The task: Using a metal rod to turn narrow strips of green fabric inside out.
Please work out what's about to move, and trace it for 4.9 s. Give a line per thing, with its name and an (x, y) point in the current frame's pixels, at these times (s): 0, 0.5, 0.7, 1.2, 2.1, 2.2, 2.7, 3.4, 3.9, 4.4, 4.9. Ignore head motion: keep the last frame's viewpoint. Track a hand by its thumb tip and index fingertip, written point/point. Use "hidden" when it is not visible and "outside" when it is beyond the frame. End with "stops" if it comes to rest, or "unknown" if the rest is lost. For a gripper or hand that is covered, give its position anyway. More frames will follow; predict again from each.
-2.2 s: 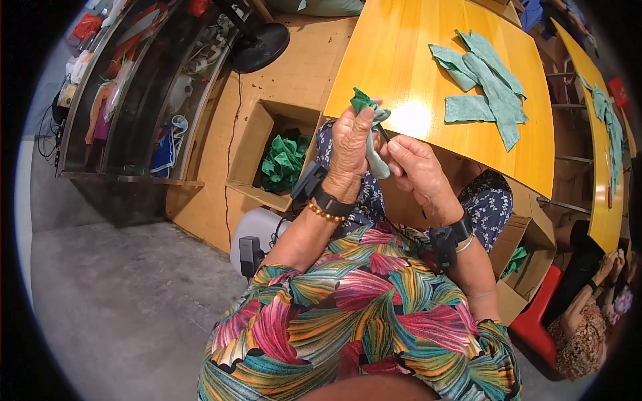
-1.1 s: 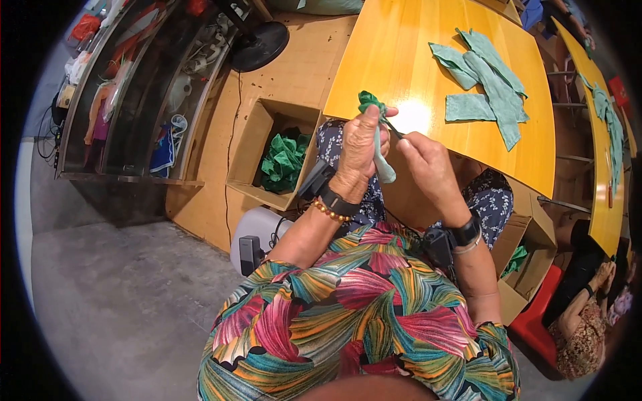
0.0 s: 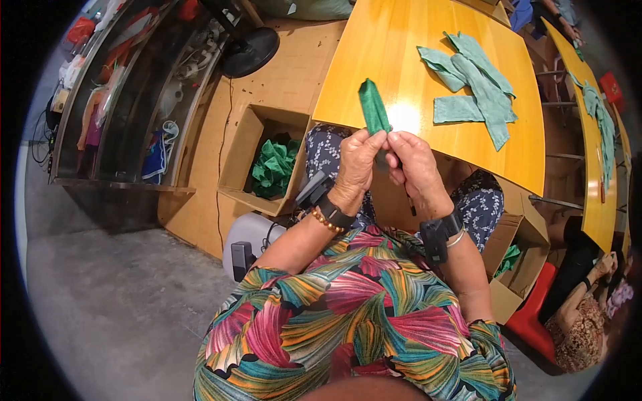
green fabric strip: (376, 118) (383, 127) (377, 123) (371, 123) (401, 129) (412, 130) (407, 127) (387, 119) (384, 119) stops
thin dark metal rod: (400, 168) (400, 140) (393, 133) (401, 148) (416, 150) (424, 149) (417, 149) (402, 131) (398, 133) (403, 143) (407, 147)
left hand: (377, 130)/(383, 132) (388, 127)/(393, 137) (376, 115)/(387, 123) (359, 102)/(375, 105) (396, 107)/(405, 113) (407, 107)/(415, 113) (396, 103)/(408, 106) (372, 93)/(387, 97) (368, 95)/(383, 100) (365, 97)/(384, 103) (372, 100)/(390, 105)
right hand: (393, 137)/(387, 149) (398, 139)/(397, 154) (400, 140)/(396, 154) (417, 167)/(420, 174) (426, 169)/(427, 177) (432, 168)/(432, 176) (424, 162)/(420, 169) (410, 143)/(411, 156) (410, 146)/(413, 153) (416, 157)/(422, 164) (415, 157)/(420, 164)

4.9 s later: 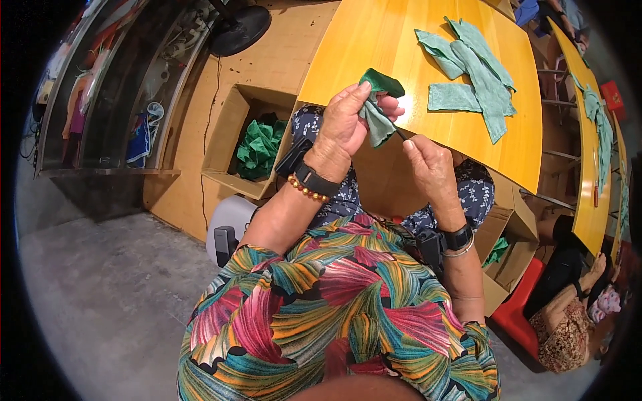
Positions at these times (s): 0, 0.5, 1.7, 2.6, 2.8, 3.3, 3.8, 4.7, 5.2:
green fabric strip: (376, 106) (372, 109) (372, 94) (362, 95) (363, 98) (363, 96) (372, 87) (360, 113) (395, 171)
thin dark metal rod: (399, 133) (393, 138) hidden (393, 127) (391, 133) (378, 128) (383, 120) (389, 146) (435, 82)
left hand: (364, 82)/(383, 88) (358, 91)/(372, 90) (362, 74)/(374, 82) (341, 71)/(358, 71) (343, 73)/(362, 74) (345, 86)/(350, 83) (352, 75)/(365, 89) (331, 130)/(358, 99) (366, 42)/(351, 23)
right hand: (408, 144)/(413, 152) (397, 142)/(402, 152) (379, 125)/(377, 140) (406, 143)/(411, 150) (402, 144)/(409, 152) (384, 137)/(394, 147) (390, 126)/(386, 145) (399, 148)/(395, 166) (440, 98)/(430, 111)

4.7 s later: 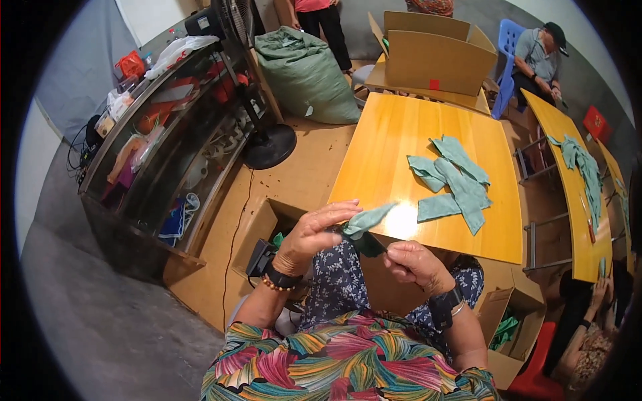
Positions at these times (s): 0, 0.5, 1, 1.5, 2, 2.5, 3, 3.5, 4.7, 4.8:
green fabric strip: (363, 229) (391, 270) (391, 270) (384, 279) (379, 286) (368, 260) (353, 257) (355, 247) (359, 257) (359, 258)
thin dark metal rod: (384, 251) (417, 198) (396, 262) (388, 280) (381, 297) (413, 267) (416, 253) (390, 260) stops
left hand: (341, 238)/(359, 217) (368, 174)/(357, 158) (336, 228)/(339, 223) (346, 274)/(346, 273) (347, 272)/(347, 268) (368, 287)/(380, 272) (366, 252)/(367, 246) (350, 238)/(358, 234) (364, 246)/(371, 249) (364, 248)/(371, 251)
right hand: (391, 251)/(389, 265) (422, 210)/(415, 221) (398, 279)/(402, 284) (389, 315)/(392, 312) (386, 312)/(387, 309) (400, 288)/(392, 289) (415, 253)/(401, 259) (401, 270)/(401, 271) (409, 270)/(413, 267) (408, 270)/(413, 268)

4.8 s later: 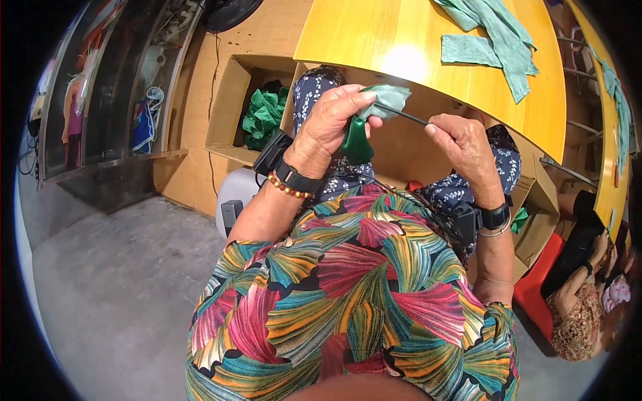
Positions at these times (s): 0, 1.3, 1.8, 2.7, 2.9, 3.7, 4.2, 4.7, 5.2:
green fabric strip: (369, 116) (381, 127) (376, 120) (360, 84) (355, 81) (343, 72) (347, 70) (359, 79) (359, 102)
thin dark metal rod: (407, 115) (406, 134) (391, 136) (391, 120) (390, 119) (376, 104) (368, 92) (386, 103) (385, 103)
left hand: (368, 92)/(378, 98) (382, 126)/(393, 112) (380, 121)/(388, 92) (332, 76)/(377, 71) (340, 68)/(362, 60) (328, 59)/(357, 50) (330, 59)/(361, 54) (336, 71)/(336, 45) (364, 77)/(367, 75)
right hand: (432, 129)/(437, 125) (417, 137)/(417, 116) (404, 148)/(392, 129) (403, 140)/(396, 117) (401, 140)/(392, 118) (382, 113)/(376, 128) (376, 100)/(370, 115) (399, 114)/(396, 131) (384, 114)/(381, 124)

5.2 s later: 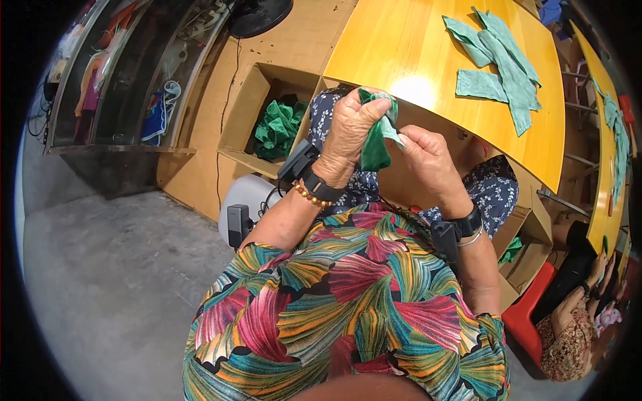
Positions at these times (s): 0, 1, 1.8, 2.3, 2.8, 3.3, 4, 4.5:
green fabric strip: (379, 124) (385, 115) (381, 120) (376, 118) (370, 126) (366, 133) (378, 113) (384, 105)
left hand: (388, 103)/(389, 101) (379, 94)/(384, 90) (369, 88)/(382, 92) (365, 89)/(377, 91) (370, 95)/(377, 100) (361, 104)/(372, 108) (368, 87)/(377, 87) (381, 78)/(385, 79)
right hand: (400, 139)/(396, 147) (408, 140)/(407, 153) (404, 138)/(403, 151) (422, 146)/(427, 152) (407, 146)/(417, 153) unknown

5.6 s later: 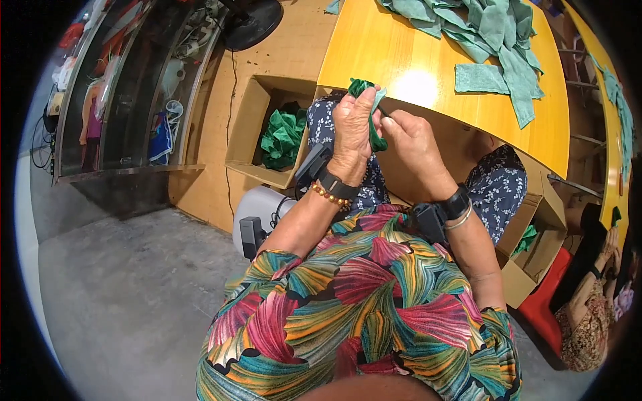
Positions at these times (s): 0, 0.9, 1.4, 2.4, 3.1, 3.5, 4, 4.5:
green fabric strip: (373, 106) (362, 114) (385, 127) (371, 125) (376, 115) (380, 93) (364, 95) (355, 81)
thin dark metal rod: (384, 112) (397, 128) (375, 101) (400, 142) (392, 125) (392, 104) (388, 106) (385, 106)
left hand: (369, 90)/(377, 92) (363, 100)/(372, 97) (399, 127)/(403, 124) (391, 126)/(389, 121) (370, 93)/(388, 91) (385, 78)/(396, 89) (366, 82)/(382, 91) (371, 74)/(372, 75)
right hand: (388, 122)/(393, 127) (415, 145)/(426, 150) (398, 126)/(402, 126) (410, 154)/(420, 157) (402, 138)/(400, 156) (396, 115)/(397, 126) (395, 116)/(403, 123) (390, 120)/(399, 131)

